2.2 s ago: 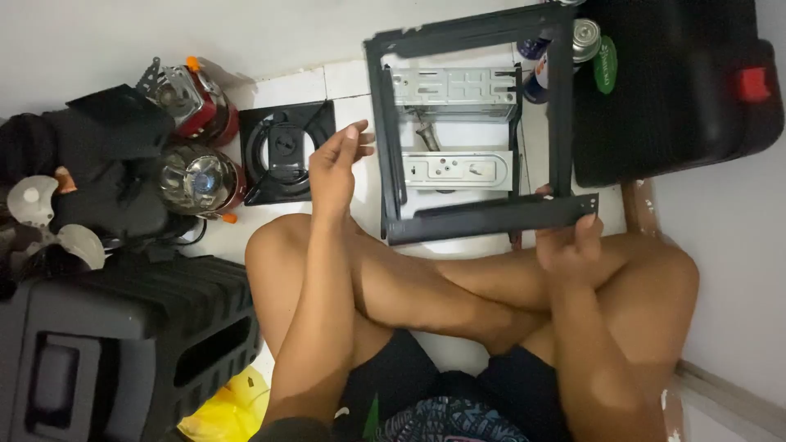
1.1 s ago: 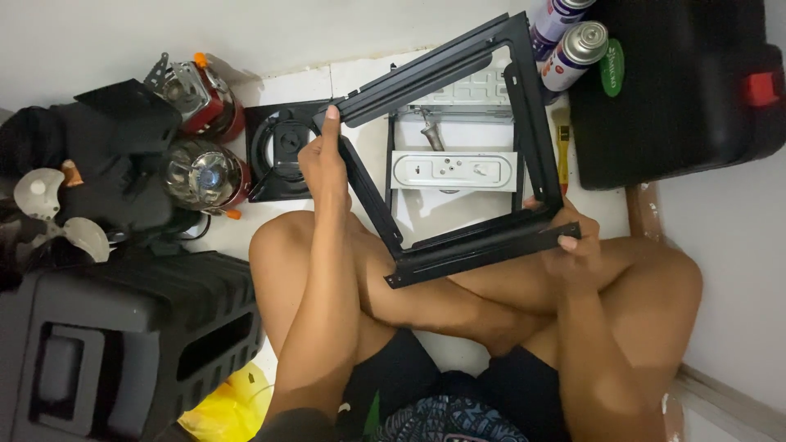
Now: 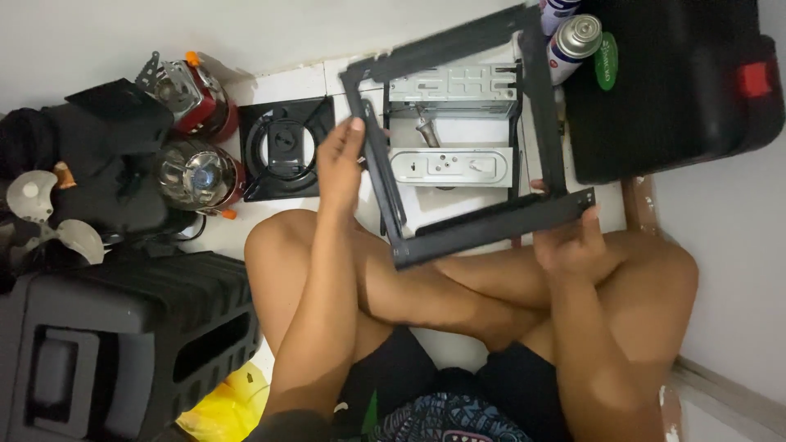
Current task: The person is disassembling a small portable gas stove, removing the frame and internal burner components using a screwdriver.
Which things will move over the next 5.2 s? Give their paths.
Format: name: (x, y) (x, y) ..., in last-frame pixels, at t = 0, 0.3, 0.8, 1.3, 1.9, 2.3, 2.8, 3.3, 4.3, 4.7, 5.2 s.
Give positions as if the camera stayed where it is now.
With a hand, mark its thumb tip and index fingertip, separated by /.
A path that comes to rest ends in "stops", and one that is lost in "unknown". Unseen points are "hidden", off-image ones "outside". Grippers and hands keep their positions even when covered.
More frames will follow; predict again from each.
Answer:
black rectangular stove frame: (462, 138) (498, 107) (497, 119) (479, 110) (351, 34) (181, 40) (55, 119) (86, 183) (114, 216) stops
left hand: (357, 119)/(364, 119) (386, 147)/(416, 150) (428, 218)/(421, 173) (406, 218)/(387, 154) (314, 200)/(275, 135) (211, 207)/(178, 166) (126, 209)/(128, 213) (124, 218)/(139, 215) (163, 222)/(190, 205) (183, 207)/(194, 197) (197, 188)/(164, 188)
right hand: (600, 207)/(564, 198) (608, 212)/(580, 188) (598, 203)/(578, 180) (567, 201)/(541, 188) (528, 193)/(507, 196) (527, 197)/(511, 200) (521, 200)/(505, 195) (520, 201)/(504, 197) (518, 200)/(505, 198) stops

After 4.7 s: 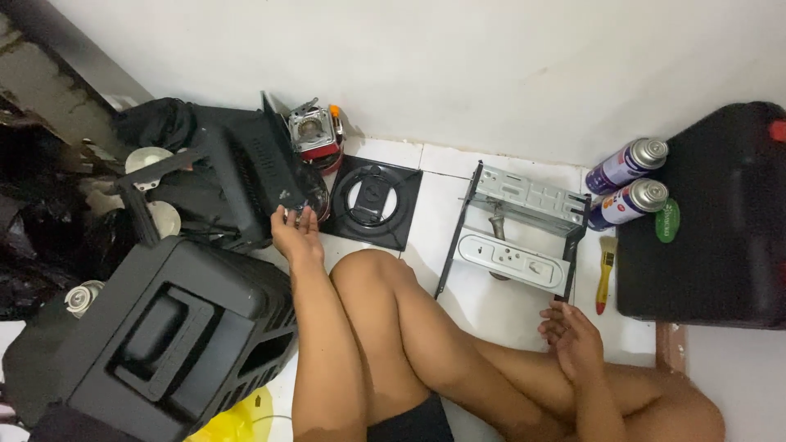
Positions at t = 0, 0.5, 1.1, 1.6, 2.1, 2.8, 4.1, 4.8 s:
red-handled screwdriver: hidden hidden (566, 330) (565, 333) (595, 310) (574, 254) (545, 259) (552, 258)
left hand: (276, 212)/(282, 206) (306, 203)/(277, 192) (524, 248)/(525, 234) (510, 256)/(517, 242) (510, 263)/(514, 249) (506, 266)/(508, 262) stops
right hand: (568, 307)/(553, 303) (564, 307)/(552, 304) (607, 312)/(606, 310) (573, 343)/(576, 336) (598, 319)/(605, 330) (598, 252)/(602, 243) (550, 262)/(547, 259) (567, 251)/(557, 259)

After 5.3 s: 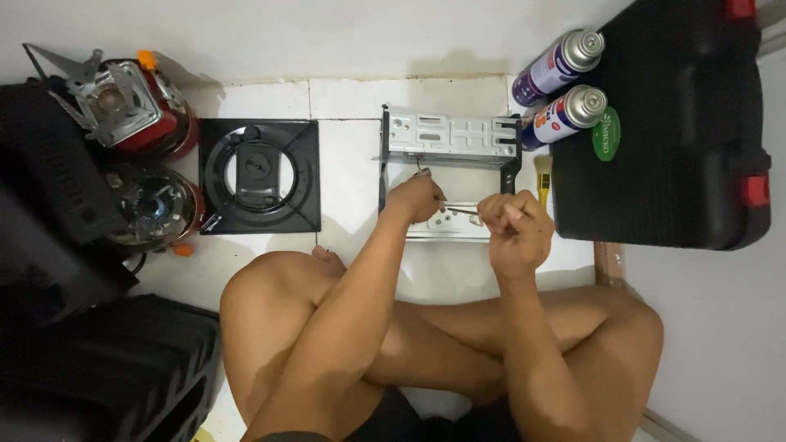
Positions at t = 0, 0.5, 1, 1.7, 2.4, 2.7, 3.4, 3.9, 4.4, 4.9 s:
red-handled screwdriver: (481, 215) (482, 210) (481, 215) (483, 213) (474, 203) (473, 205) (478, 204) (474, 205) (479, 197) (476, 197)
right hand: (509, 208)/(508, 230) (501, 207)/(500, 227) (500, 210)/(498, 229) (503, 207)/(503, 227) (490, 185)/(483, 174) (477, 187)/(481, 171) (483, 182)/(491, 198) (502, 191)/(509, 191) (527, 184)/(492, 177) (510, 184)/(497, 187)

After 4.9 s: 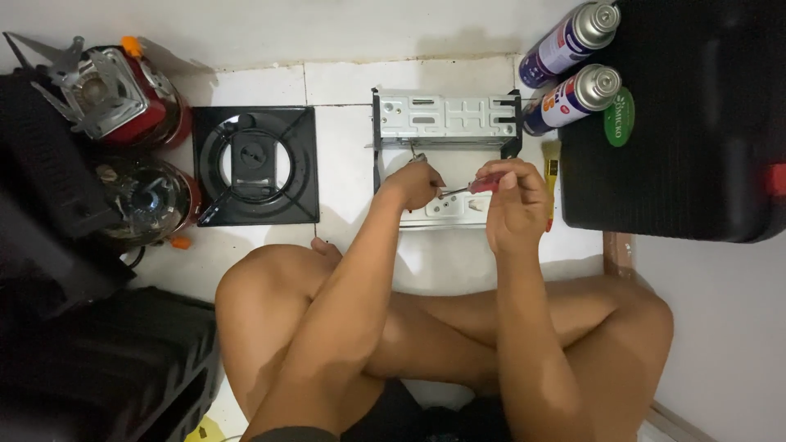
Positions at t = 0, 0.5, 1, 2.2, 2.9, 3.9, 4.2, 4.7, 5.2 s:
red-handled screwdriver: (474, 187) (473, 195) (478, 185) (486, 182) (485, 196) (481, 191) (479, 185) (484, 191) (546, 230)
left hand: (438, 193)/(441, 189) (439, 194)/(441, 187) (434, 195)/(438, 186) (433, 193)/(439, 186) (433, 192)/(438, 184) (435, 194)/(449, 185) (433, 190)/(446, 190) (436, 193)/(439, 183) (426, 181)/(432, 182)
right hand: (510, 173)/(496, 176) (507, 186)/(507, 185) (524, 165)/(493, 167) (547, 164)/(538, 165) (514, 184)/(528, 189) (521, 178)/(532, 162) (504, 171)/(506, 165) (534, 158)/(511, 156) (615, 206)/(593, 200)

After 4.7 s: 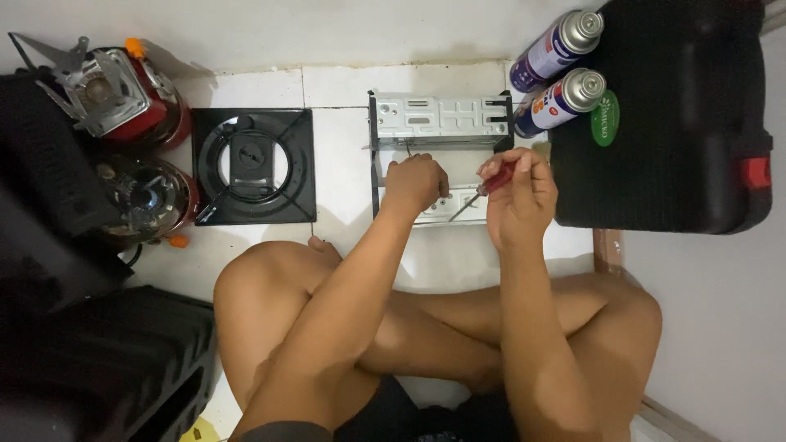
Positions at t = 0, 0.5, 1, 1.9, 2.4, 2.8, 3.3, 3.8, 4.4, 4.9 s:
red-handled screwdriver: (481, 192) (558, 243) (567, 277) (513, 272) (491, 252) (496, 254) (500, 255) (501, 258) (523, 259) (438, 254)
left hand: (435, 195)/(438, 186) (426, 184)/(431, 184) (439, 190)/(444, 189) (274, 139)/(268, 138) (264, 123)/(274, 124) (263, 131)/(270, 132) (266, 136)/(275, 132) (306, 110)/(307, 104) (423, 226)/(421, 198) (381, 170)/(381, 150)
right hand: (530, 159)/(508, 157) (609, 206)/(588, 200) (611, 234)/(597, 231) (492, 234)/(486, 226) (474, 231)/(469, 222) (475, 231)/(470, 222) (477, 231)/(472, 222) (484, 227)/(478, 222) (550, 218)/(532, 222) (456, 268)/(453, 252)

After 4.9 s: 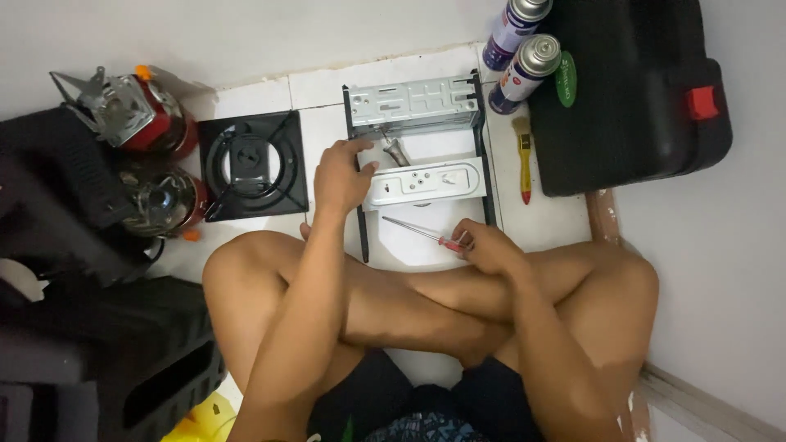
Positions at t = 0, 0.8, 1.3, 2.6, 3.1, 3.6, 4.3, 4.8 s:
red-handled screwdriver: (430, 236) (416, 247) stops
metal burner head with tube: (395, 152) (395, 152) (410, 183) (418, 191) (418, 192) (416, 193) (424, 206) (431, 223)
left hand: (372, 166)/(371, 149) (410, 213)/(399, 167) (403, 209)/(400, 169) (420, 197)/(403, 170) (428, 184)/(406, 175) (422, 188)/(406, 179) (417, 182)/(404, 173) (414, 173)/(401, 166)
right hand: (460, 256)/(456, 241) (438, 223)/(463, 192) (409, 205)/(432, 182) (416, 205)/(437, 183) (416, 206)/(437, 184) (415, 209)/(434, 186) (417, 216)/(440, 195) (427, 249)/(447, 213)

